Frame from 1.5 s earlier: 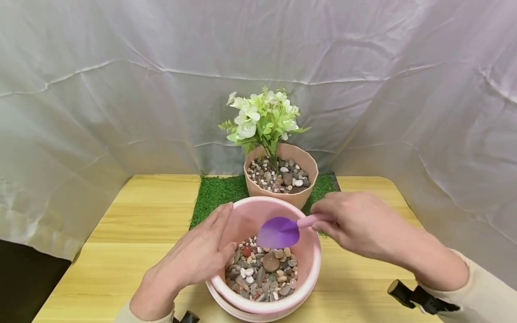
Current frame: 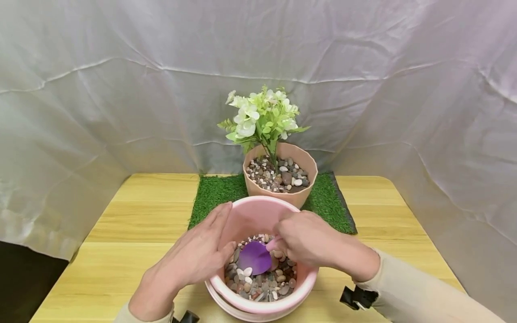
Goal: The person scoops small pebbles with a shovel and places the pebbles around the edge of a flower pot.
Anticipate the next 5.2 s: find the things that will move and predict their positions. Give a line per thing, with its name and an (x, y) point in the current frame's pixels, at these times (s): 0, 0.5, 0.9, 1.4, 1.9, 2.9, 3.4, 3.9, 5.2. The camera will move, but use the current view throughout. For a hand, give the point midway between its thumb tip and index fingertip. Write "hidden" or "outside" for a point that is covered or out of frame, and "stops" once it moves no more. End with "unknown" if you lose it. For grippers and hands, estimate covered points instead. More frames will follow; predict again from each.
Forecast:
purple shovel with pink handle: (260, 255) (257, 257) (256, 258) (255, 259) (257, 265) (261, 270) (267, 266) (275, 264) (306, 219)
right hand: (280, 246) (280, 254) (273, 250) (269, 251) (270, 255) (277, 257) (295, 247) (305, 245) (343, 212)

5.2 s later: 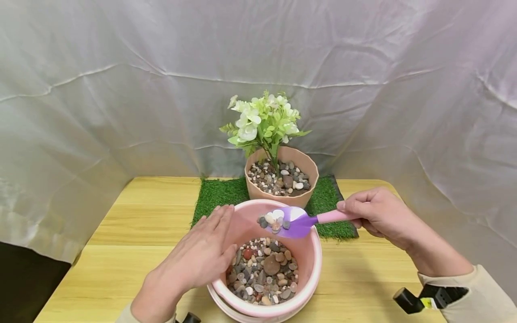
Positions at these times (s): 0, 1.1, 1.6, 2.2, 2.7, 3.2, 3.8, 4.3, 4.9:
purple shovel with pink handle: (307, 222) (329, 175) (328, 170) (328, 169) (330, 170) (333, 172) (332, 172) (326, 173) (325, 172)
right hand: (344, 215) (360, 174) (352, 166) (353, 165) (357, 167) (360, 168) (357, 167) (351, 168) (352, 166)

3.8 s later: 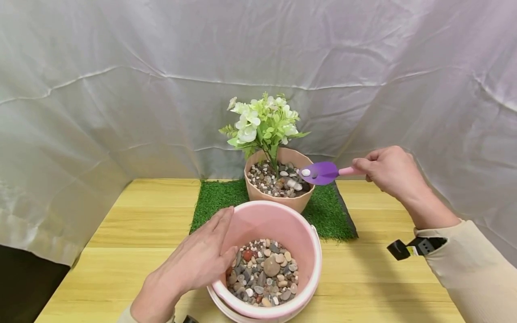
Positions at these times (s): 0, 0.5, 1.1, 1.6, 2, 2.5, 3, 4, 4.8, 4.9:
purple shovel with pink handle: (331, 173) (325, 174) (324, 172) (309, 185) (282, 240) (272, 237) (259, 254) (262, 274) (270, 268) (272, 269)
right hand: (356, 168) (350, 169) (351, 167) (340, 181) (307, 227) (292, 234) (276, 248) (276, 256) (298, 247) (300, 247)

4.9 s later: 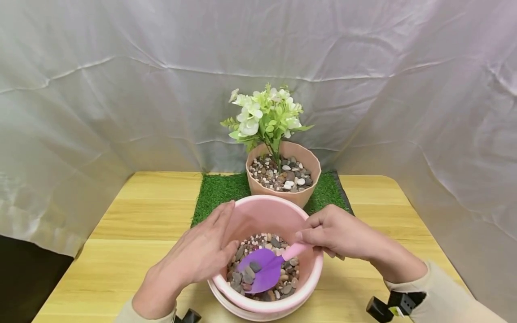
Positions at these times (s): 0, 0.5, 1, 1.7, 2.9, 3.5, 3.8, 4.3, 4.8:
purple shovel with pink handle: (273, 266) (280, 268) (290, 250) (259, 255) (261, 269) (270, 268) (274, 269) (281, 271) (284, 268)
right hand: (302, 243) (313, 246) (314, 238) (279, 248) (278, 256) (299, 251) (306, 253) (314, 254) (317, 250)

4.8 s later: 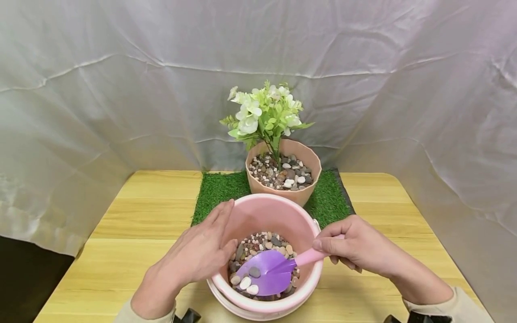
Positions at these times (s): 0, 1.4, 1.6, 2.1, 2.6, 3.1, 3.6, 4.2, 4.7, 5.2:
purple shovel with pink handle: (284, 267) (341, 170) (343, 169) (344, 167) (344, 166) (344, 166) (338, 164) (289, 229) (288, 233) (276, 231)
right hand: (317, 249) (372, 169) (371, 167) (371, 163) (373, 163) (373, 162) (368, 164) (311, 221) (305, 232) (293, 231)

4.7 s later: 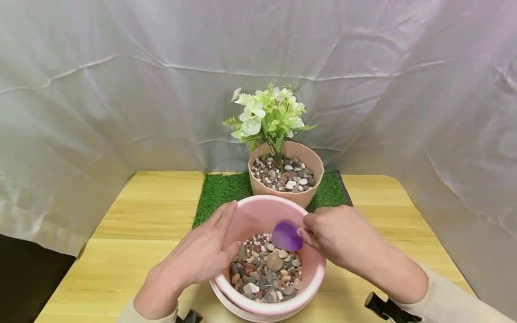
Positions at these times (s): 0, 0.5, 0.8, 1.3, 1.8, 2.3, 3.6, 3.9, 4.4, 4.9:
purple shovel with pink handle: (291, 235) (279, 233) (269, 247) (272, 241) (258, 255) (259, 255) (259, 250) (259, 252) (255, 258) (260, 268)
right hand: (308, 233) (296, 232) (288, 239) (285, 240) (273, 255) (274, 250) (276, 245) (277, 249) (273, 256) (275, 257)

